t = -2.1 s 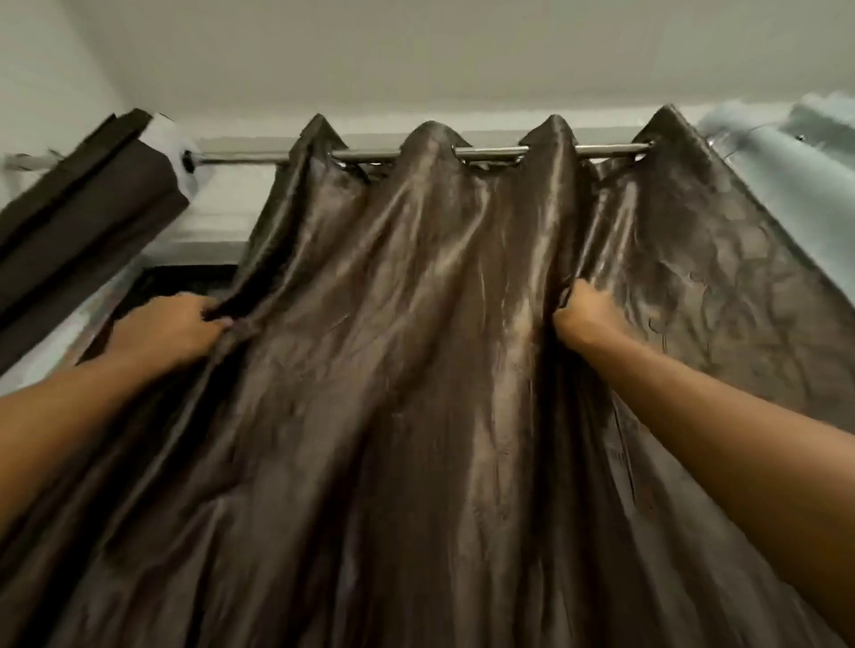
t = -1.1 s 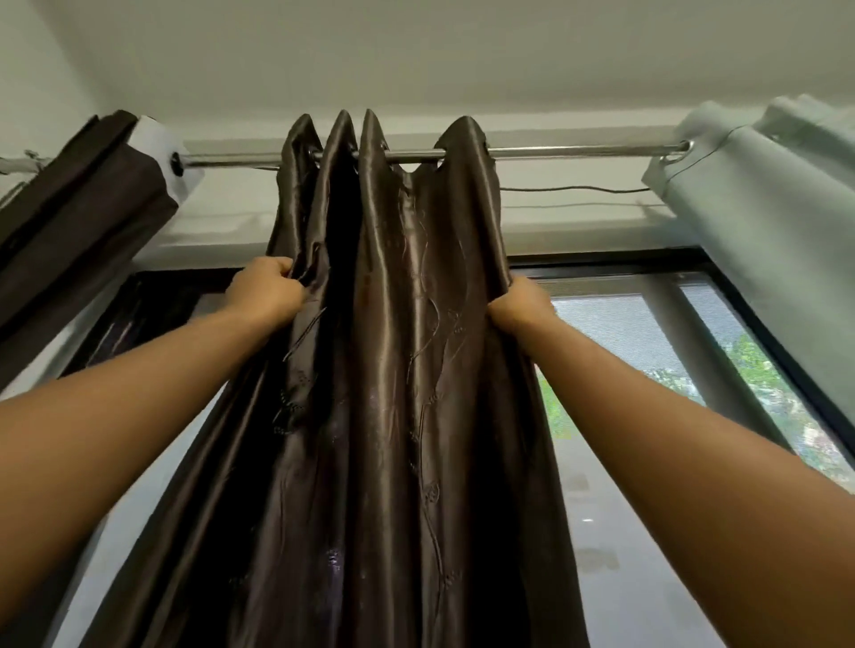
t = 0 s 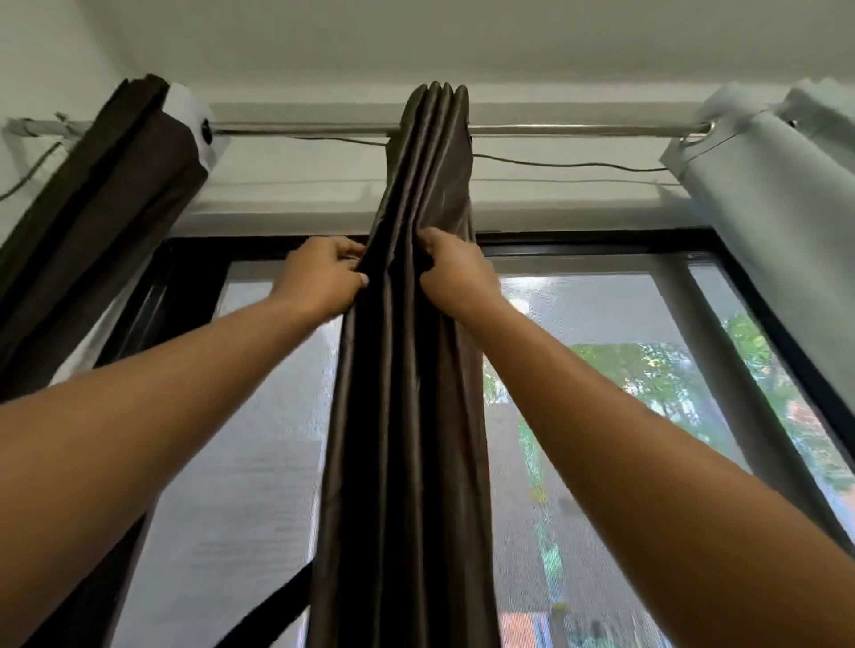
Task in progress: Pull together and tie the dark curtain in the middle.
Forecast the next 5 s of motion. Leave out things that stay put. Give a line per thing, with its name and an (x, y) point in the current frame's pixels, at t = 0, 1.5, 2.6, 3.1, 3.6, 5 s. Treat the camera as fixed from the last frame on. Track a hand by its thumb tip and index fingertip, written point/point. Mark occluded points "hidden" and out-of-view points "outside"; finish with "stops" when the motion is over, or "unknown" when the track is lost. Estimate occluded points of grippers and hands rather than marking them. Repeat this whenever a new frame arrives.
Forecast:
shiny dark brown curtain: (407, 374) (474, 544) (450, 567) (474, 591) (491, 601) (486, 619)
left hand: (370, 287)/(378, 262) (409, 515)/(371, 478) (334, 559)/(330, 517) (382, 620)/(370, 587) (399, 630)/(400, 610) (400, 646)/(388, 603)
right hand: (433, 273)/(414, 243) (500, 579)/(523, 476) (457, 597)/(463, 546) outside/(430, 619) outside/(416, 602) outside/(432, 637)

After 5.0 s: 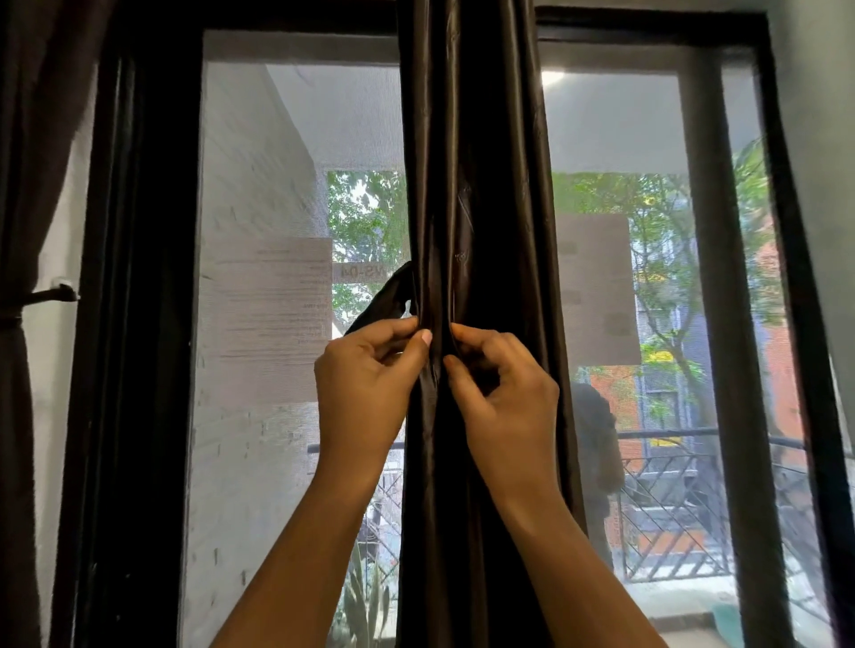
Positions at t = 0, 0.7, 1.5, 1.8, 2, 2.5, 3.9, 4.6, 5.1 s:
shiny dark brown curtain: (484, 314) (495, 320) (488, 331) (487, 326) (493, 325) (497, 324) (512, 329) (535, 342) (556, 334)
left hand: (424, 330)/(415, 311) (431, 331)/(426, 314) (435, 329)/(435, 351) (445, 331)/(435, 324) (454, 332)/(451, 331) (456, 327)/(453, 334) (496, 335)/(478, 334) (499, 348)/(481, 330) (544, 342)/(536, 331)
right hand: (450, 353)/(448, 320) (449, 357)/(440, 330) (512, 354)/(527, 305) (491, 355)/(499, 326) (471, 358)/(470, 332) (459, 364)/(449, 335) (494, 378)/(475, 354) (576, 351)/(575, 332) (565, 359)/(554, 326)

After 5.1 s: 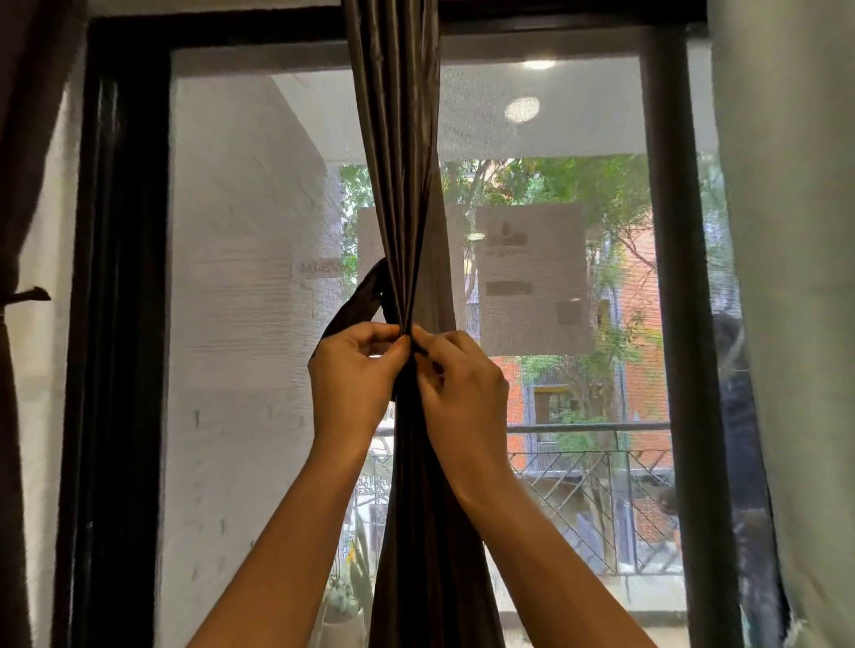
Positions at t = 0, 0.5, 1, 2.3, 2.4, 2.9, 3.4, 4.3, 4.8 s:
shiny dark brown curtain: (417, 327) (411, 328) (410, 332) (416, 343) (417, 342) (434, 331) (414, 344) (349, 317) (341, 321)
left hand: (409, 334)/(403, 324) (389, 330)/(390, 325) (390, 339)/(395, 335) (383, 327)/(367, 321) (400, 324)/(385, 318) (426, 328)/(426, 331) (393, 327)/(388, 347) (342, 328)/(338, 329) (324, 321)/(337, 326)
right hand: (419, 350)/(413, 320) (406, 361)/(403, 343) (414, 361)/(412, 333) (454, 339)/(457, 332) (440, 338)/(442, 333) (437, 345)/(431, 325) (435, 360)/(425, 350) (351, 339)/(349, 318) (339, 348)/(337, 310)

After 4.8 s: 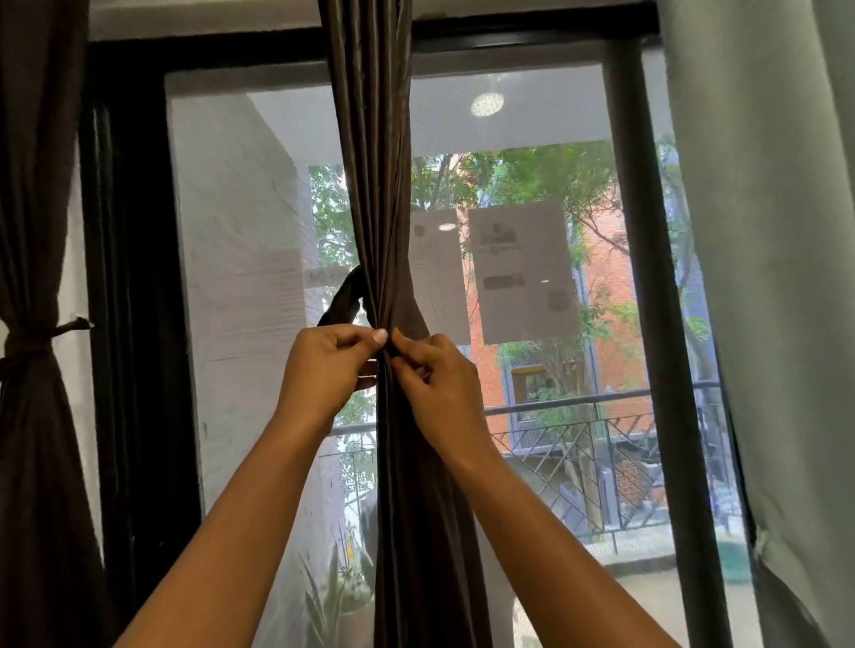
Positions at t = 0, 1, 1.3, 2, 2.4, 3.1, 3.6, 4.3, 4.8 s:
shiny dark brown curtain: (394, 327) (395, 330) (400, 331) (394, 325) (390, 314) (385, 310) (381, 306) (385, 315) (385, 317)
dark fabric tie-back strap: (345, 299) (345, 299) (345, 299) (345, 299) (345, 299) (345, 299) (345, 299) (436, 306) (412, 326)
left hand: (381, 328)/(389, 332) (384, 340)/(376, 346) (401, 341)/(397, 339) (405, 325)/(395, 311) (421, 313)/(393, 300) (395, 306)/(400, 293) (386, 308)/(395, 302) (390, 302)/(376, 307) (399, 306)/(378, 310)
right hand: (396, 350)/(390, 319) (430, 340)/(433, 338) (431, 343)/(434, 339) (417, 357)/(399, 340) (412, 324)/(415, 305) (425, 311)/(422, 300) (419, 331)/(412, 318) (428, 289)/(434, 279) (413, 326)/(419, 316)

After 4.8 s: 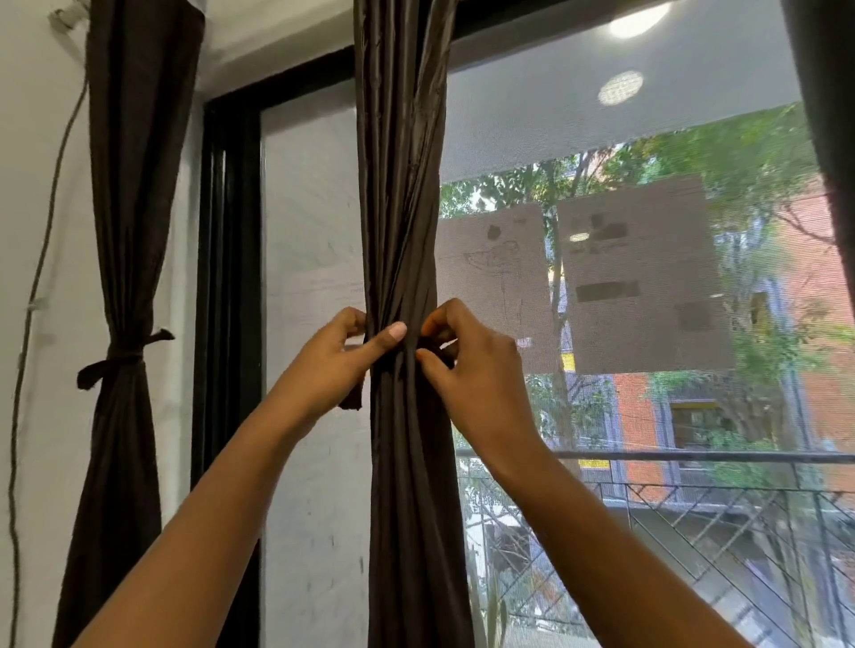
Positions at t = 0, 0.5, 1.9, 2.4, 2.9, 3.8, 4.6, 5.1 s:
shiny dark brown curtain: (403, 334) (395, 346) (398, 312) (411, 323) (421, 306) stops
dark fabric tie-back strap: (433, 347) (433, 352) (405, 269) (395, 262) (400, 263) (415, 306) (424, 285) (433, 290)
left hand: (400, 319)/(390, 325) (380, 363)/(376, 341) (417, 275)/(417, 278) (434, 275)/(444, 262) (409, 256)/(429, 262) (394, 313)/(402, 311) (405, 288)/(398, 279) (397, 298)/(376, 294)
right hand: (418, 346)/(422, 333) (416, 351)/(418, 336) (462, 286)/(447, 269) (390, 254)/(392, 238) (431, 271)/(435, 271) (418, 310)/(422, 306) (439, 245)/(443, 263) (482, 238)/(485, 252)

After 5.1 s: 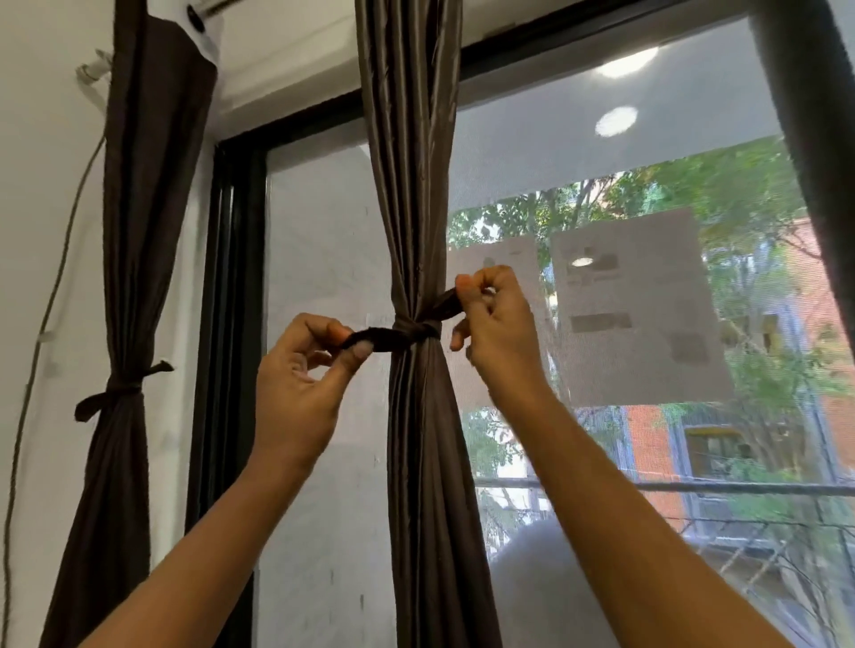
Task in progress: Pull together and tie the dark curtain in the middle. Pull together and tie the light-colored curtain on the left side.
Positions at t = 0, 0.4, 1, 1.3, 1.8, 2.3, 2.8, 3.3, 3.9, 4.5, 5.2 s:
pale grey-green curtain: outside outside outside outside outside outside outside (622, 153) outside (770, 156) outside
left hand: (377, 338)/(356, 334) (381, 334)/(391, 327) (387, 401)/(390, 386) outside outside outside outside outside/(635, 25) outside outside outside
right hand: (462, 277)/(466, 291) (463, 291)/(458, 285) (564, 353)/(564, 338) outside unknown

